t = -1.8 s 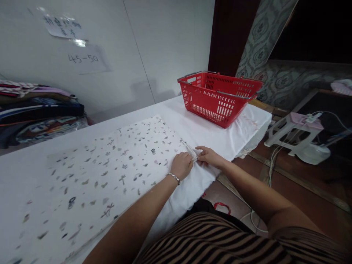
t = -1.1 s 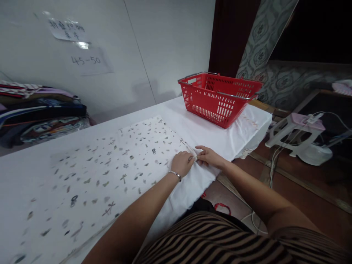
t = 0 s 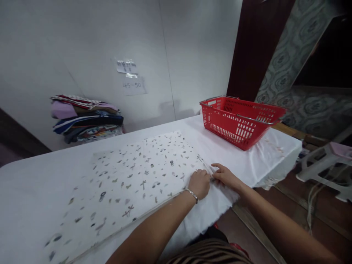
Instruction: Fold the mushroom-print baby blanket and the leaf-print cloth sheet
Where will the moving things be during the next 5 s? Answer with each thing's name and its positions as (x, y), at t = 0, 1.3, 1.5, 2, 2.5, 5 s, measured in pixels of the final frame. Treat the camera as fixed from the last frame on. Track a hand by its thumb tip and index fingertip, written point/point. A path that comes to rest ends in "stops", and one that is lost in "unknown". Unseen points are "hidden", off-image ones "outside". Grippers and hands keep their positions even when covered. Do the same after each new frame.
white patterned cloth: (137, 174) (149, 177) (147, 177) (147, 175) (135, 178) (130, 188)
left hand: (208, 182)/(210, 180) (73, 258)/(89, 242) outside/(67, 256) outside/(56, 260) outside outside
right hand: (213, 176)/(210, 167) (217, 178)/(215, 177) (216, 177)/(215, 177) unknown

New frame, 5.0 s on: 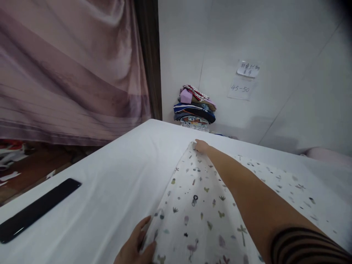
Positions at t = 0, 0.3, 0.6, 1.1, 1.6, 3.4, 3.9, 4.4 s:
white patterned cloth: (215, 202) (214, 201) (214, 202) (252, 227) (259, 228) (285, 207) (263, 205) (265, 208)
right hand: (196, 147)/(195, 141) (195, 146)/(193, 144) (194, 145)/(194, 144) (255, 161)/(253, 159) (263, 174)/(260, 170) (296, 155)/(294, 144) (298, 163)/(293, 154) (296, 172)/(297, 164)

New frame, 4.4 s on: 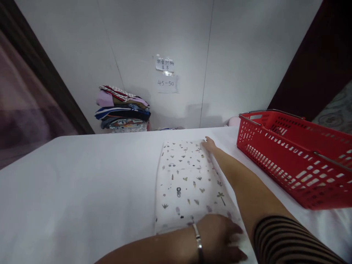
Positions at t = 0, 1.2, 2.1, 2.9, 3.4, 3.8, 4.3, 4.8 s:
white patterned cloth: (190, 180) (156, 195) (158, 192) (175, 191) (179, 189) (179, 191) (169, 196) (164, 207)
right hand: (202, 144)/(204, 138) (178, 258)/(182, 225) (202, 162)/(204, 159) (208, 158)/(209, 159) (205, 155)/(206, 156) (205, 157)/(206, 156) (168, 183)/(166, 173) (110, 263)/(107, 250)

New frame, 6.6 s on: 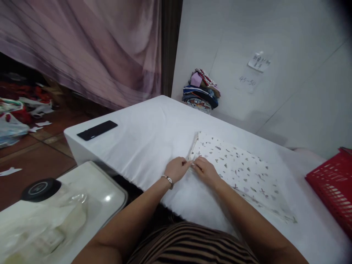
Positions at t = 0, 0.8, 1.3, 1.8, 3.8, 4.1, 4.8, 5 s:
white patterned cloth: (237, 170) (212, 160) (212, 164) (216, 164) (229, 162) stops
left hand: (191, 162)/(187, 167) (196, 164)/(192, 167) (193, 165)/(191, 168) (190, 165)/(189, 167) (191, 152)/(185, 153) (189, 149)/(182, 145) (270, 191)/(264, 192) (271, 191)/(266, 192)

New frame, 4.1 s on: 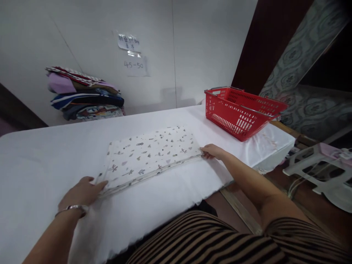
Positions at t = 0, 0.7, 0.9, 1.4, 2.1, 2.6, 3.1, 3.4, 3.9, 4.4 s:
left hand: (105, 177)/(94, 180) (190, 147)/(189, 150) (190, 147)/(189, 150) (195, 154)/(195, 153) (195, 153)/(195, 153) (195, 156)/(196, 153) (163, 164)/(168, 159) (150, 172)/(159, 164) (135, 182)/(146, 172) (131, 149)/(124, 143)
right hand: (198, 148)/(202, 153) (198, 147)/(199, 152) (195, 157)/(197, 152) (202, 156)/(199, 148) (202, 151)/(201, 147) (201, 151)/(200, 147) (202, 151)/(201, 149) (205, 154)/(201, 149) (206, 154)/(202, 149) (173, 136)/(175, 130)

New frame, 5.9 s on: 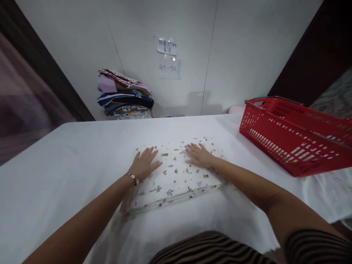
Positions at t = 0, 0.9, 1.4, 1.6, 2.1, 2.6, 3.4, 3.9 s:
left hand: (160, 163)/(157, 152) (170, 199)/(172, 194) (171, 202)/(173, 195) (173, 200)/(174, 194) (173, 202)/(173, 193) (175, 202)/(174, 192) (174, 197)/(173, 192) (174, 196)/(172, 193)
right hand: (189, 161)/(186, 150) (213, 189)/(206, 186) (215, 189)/(208, 186) (215, 188)/(207, 185) (216, 192)/(209, 186) (216, 186)/(210, 184) stops

